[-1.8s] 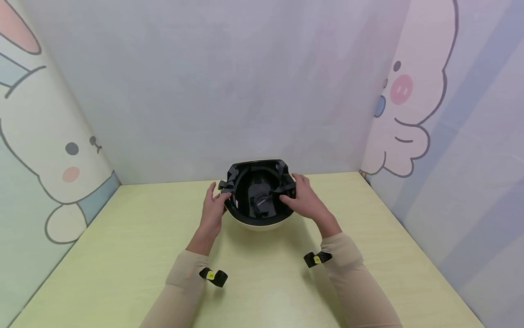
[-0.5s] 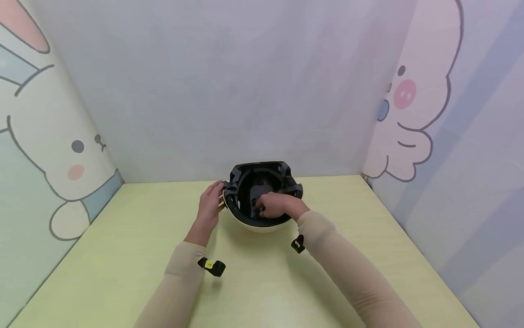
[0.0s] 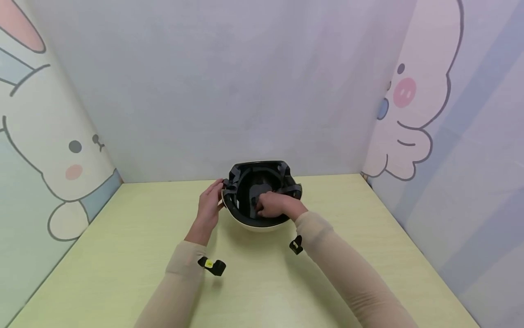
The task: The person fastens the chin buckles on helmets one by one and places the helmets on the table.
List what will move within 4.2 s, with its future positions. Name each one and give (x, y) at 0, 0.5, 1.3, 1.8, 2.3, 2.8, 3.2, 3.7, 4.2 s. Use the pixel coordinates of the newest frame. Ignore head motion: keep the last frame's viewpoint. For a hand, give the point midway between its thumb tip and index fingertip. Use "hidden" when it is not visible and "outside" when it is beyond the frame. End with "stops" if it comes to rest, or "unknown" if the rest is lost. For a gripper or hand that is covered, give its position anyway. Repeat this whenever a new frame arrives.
left hand: (221, 182) (219, 176) (241, 177) (248, 179) (251, 183) stops
right hand: (256, 216) (257, 202) (265, 182) (265, 178) (265, 180) (263, 180) stops

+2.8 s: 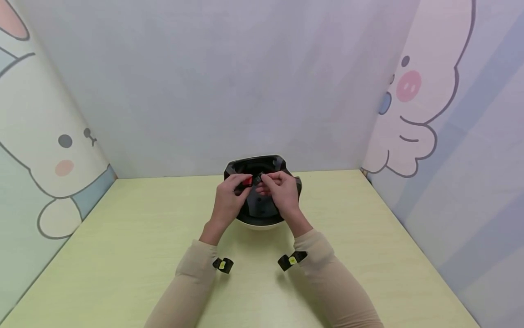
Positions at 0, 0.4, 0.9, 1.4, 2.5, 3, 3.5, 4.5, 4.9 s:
right hand: (262, 177) (260, 177) (258, 176) (258, 177) (259, 179) (258, 181) (258, 182) (253, 182) (252, 183)

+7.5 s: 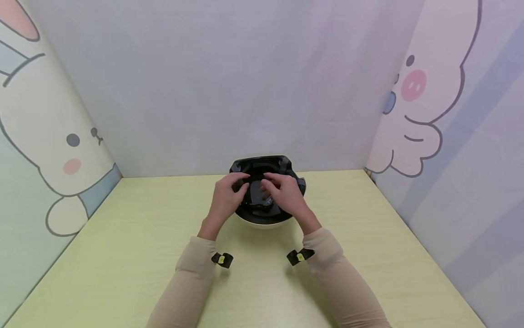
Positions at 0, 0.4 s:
right hand: (262, 178) (278, 171)

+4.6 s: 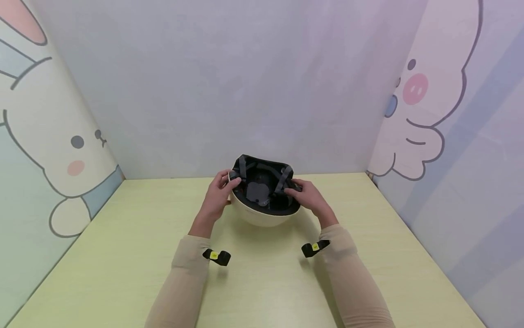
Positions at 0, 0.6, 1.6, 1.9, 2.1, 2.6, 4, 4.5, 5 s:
left hand: (236, 176) (234, 174) (231, 173) (230, 173) (230, 173) (232, 170) stops
right hand: (288, 185) (284, 188) (281, 203) (281, 206) (280, 210) (280, 211) (276, 213) stops

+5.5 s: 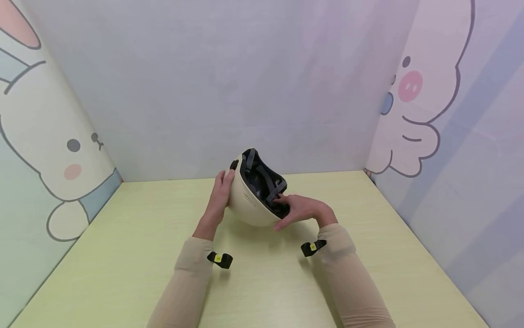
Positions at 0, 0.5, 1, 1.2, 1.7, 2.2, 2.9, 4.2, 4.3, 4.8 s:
right hand: (273, 215) (274, 216) (274, 217) (274, 217) (272, 211) (261, 201) (258, 202) (268, 194) stops

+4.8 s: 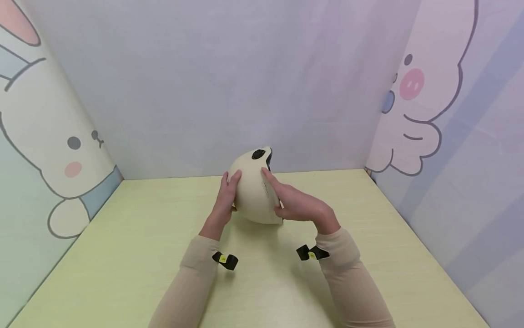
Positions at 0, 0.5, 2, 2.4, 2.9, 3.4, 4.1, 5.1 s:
right hand: (270, 189) (272, 188) (268, 184) (270, 183) (273, 180) (272, 181) (269, 175) (272, 177)

